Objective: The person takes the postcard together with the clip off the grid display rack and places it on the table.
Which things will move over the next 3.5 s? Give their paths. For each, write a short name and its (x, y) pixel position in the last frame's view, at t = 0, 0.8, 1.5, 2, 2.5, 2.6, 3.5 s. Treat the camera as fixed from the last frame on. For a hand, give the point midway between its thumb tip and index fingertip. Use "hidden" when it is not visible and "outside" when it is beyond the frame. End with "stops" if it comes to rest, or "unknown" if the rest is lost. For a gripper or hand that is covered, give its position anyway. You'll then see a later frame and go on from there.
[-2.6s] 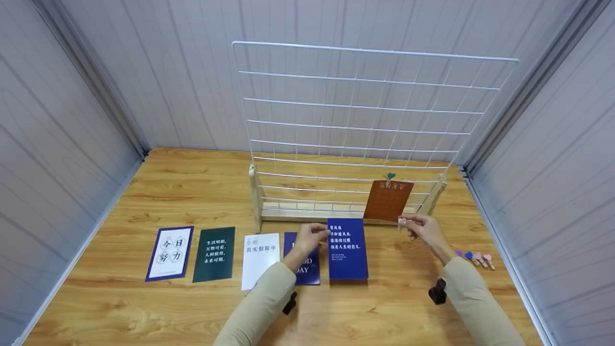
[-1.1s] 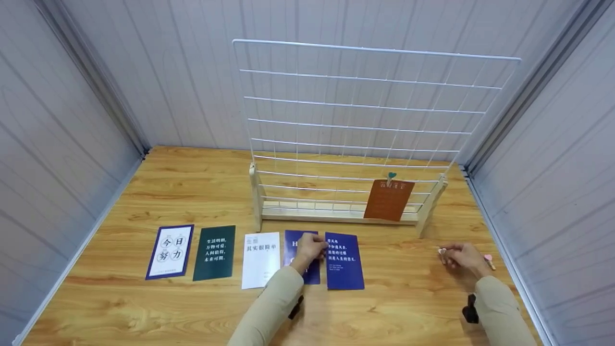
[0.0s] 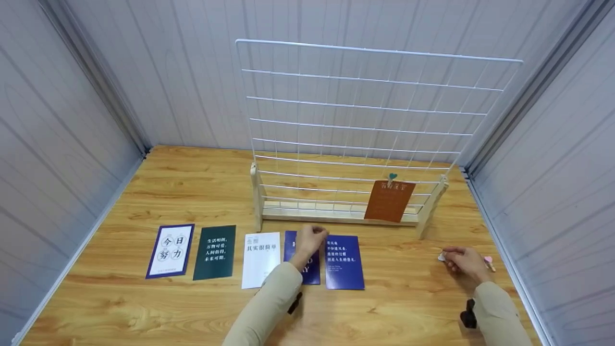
left hand: (325, 230) (336, 214) (346, 203) (351, 202) (360, 197) (361, 195) (372, 188)
right hand: (442, 249) (431, 226) (424, 208) (415, 201) (408, 191) (406, 188) (392, 173)

